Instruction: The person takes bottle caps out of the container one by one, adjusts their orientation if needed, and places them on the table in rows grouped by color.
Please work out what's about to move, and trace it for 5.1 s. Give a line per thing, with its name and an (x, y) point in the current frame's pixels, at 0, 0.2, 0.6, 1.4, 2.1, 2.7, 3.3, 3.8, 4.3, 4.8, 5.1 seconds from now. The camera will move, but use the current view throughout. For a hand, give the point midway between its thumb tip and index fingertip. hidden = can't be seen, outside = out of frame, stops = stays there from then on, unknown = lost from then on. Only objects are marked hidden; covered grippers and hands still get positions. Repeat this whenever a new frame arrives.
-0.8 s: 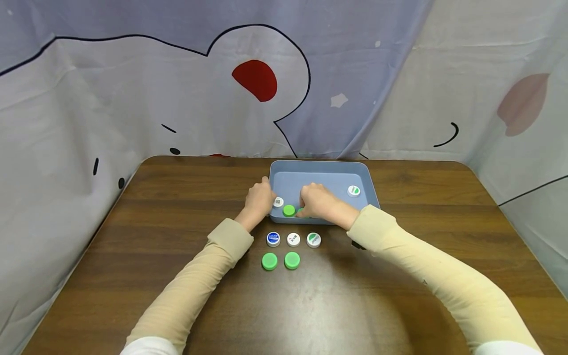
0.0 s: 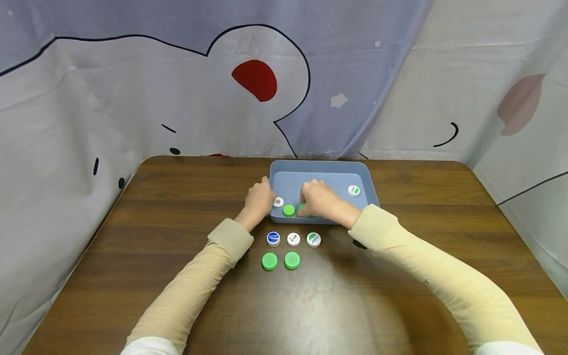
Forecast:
green bottle cap: (302, 208) (303, 205) (302, 202) (306, 210) (312, 233) (315, 254) (313, 259) stops
right hand: (299, 211) (300, 209) (299, 207) (299, 213) (307, 236) (309, 256) (307, 260) (305, 260) (305, 247) (304, 233) (302, 227)

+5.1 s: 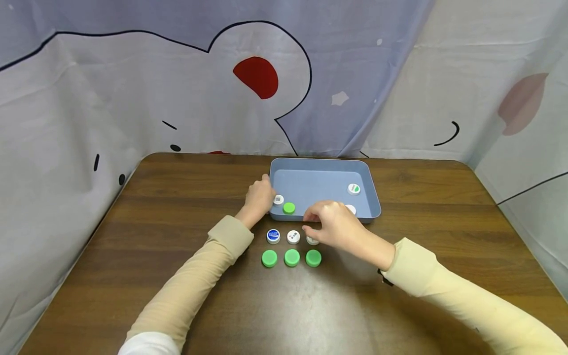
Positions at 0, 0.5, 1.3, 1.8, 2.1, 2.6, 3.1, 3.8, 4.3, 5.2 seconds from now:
white bottle cap with gray code: (279, 199) (279, 199) (279, 199) (279, 199) (279, 199) (279, 199) (279, 199) (279, 199) (280, 198) (292, 191)
right hand: (302, 225) (300, 213) (292, 191) (285, 191) (281, 194) (278, 199) (277, 203) (276, 201) (278, 200) (288, 195)

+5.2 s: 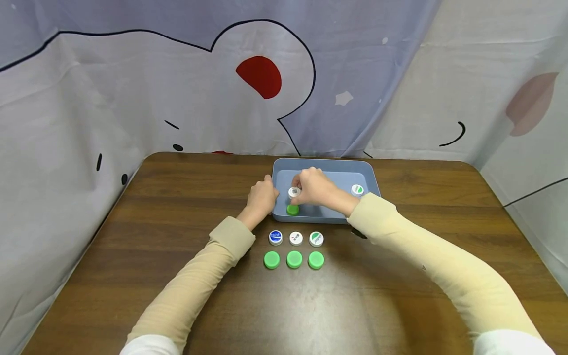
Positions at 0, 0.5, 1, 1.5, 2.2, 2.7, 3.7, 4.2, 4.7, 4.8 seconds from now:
white bottle cap with gray code: (295, 192) (300, 191) (309, 199) (324, 217) (335, 239) stops
right hand: (290, 196) (297, 196) (306, 203) (322, 220) (334, 241) (334, 241) (331, 236) (332, 227) (326, 210) (322, 209)

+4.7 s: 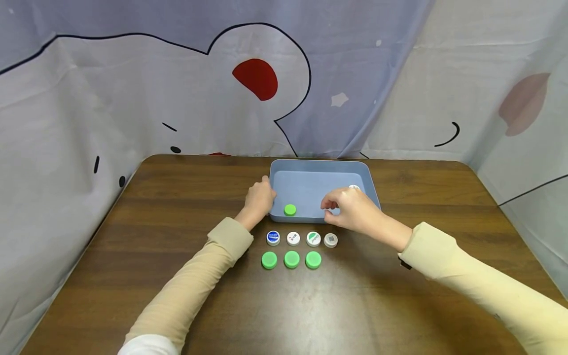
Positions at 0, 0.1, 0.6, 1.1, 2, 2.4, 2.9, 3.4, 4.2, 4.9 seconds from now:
lime green bottle cap: (289, 209) (289, 209) (289, 209) (289, 209) (289, 209) (290, 209) (290, 210) (294, 200) (303, 199) (314, 210)
right hand: (323, 211) (319, 209) (302, 198) (293, 199) (287, 210) (286, 211) (286, 210) (290, 202) (299, 202) (311, 214)

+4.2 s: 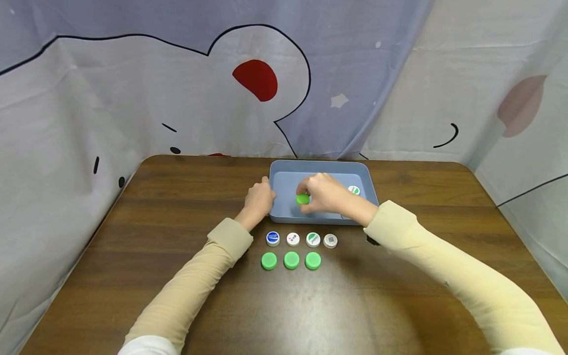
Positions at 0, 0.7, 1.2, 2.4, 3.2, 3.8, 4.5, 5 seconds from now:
lime green bottle cap: (303, 199) (314, 211) (327, 226) (332, 263) stops
right hand: (298, 202) (310, 214) (323, 229) (329, 263) (325, 262) (329, 255) (336, 227) (342, 208)

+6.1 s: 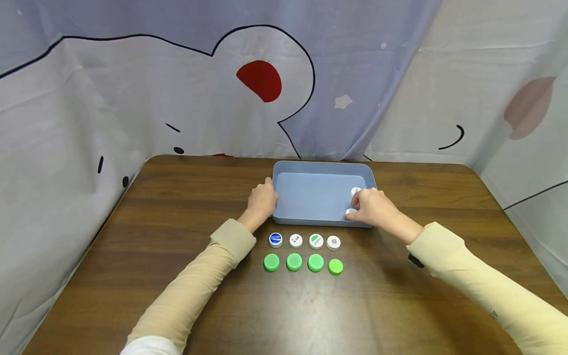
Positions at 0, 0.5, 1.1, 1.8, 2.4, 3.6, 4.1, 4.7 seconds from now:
plain white bottle cap: (351, 212) (350, 213) (351, 212) (353, 209) (353, 214) (352, 240) stops
right hand: (345, 212) (344, 214) (344, 213) (347, 209) (345, 214) (346, 239) stops

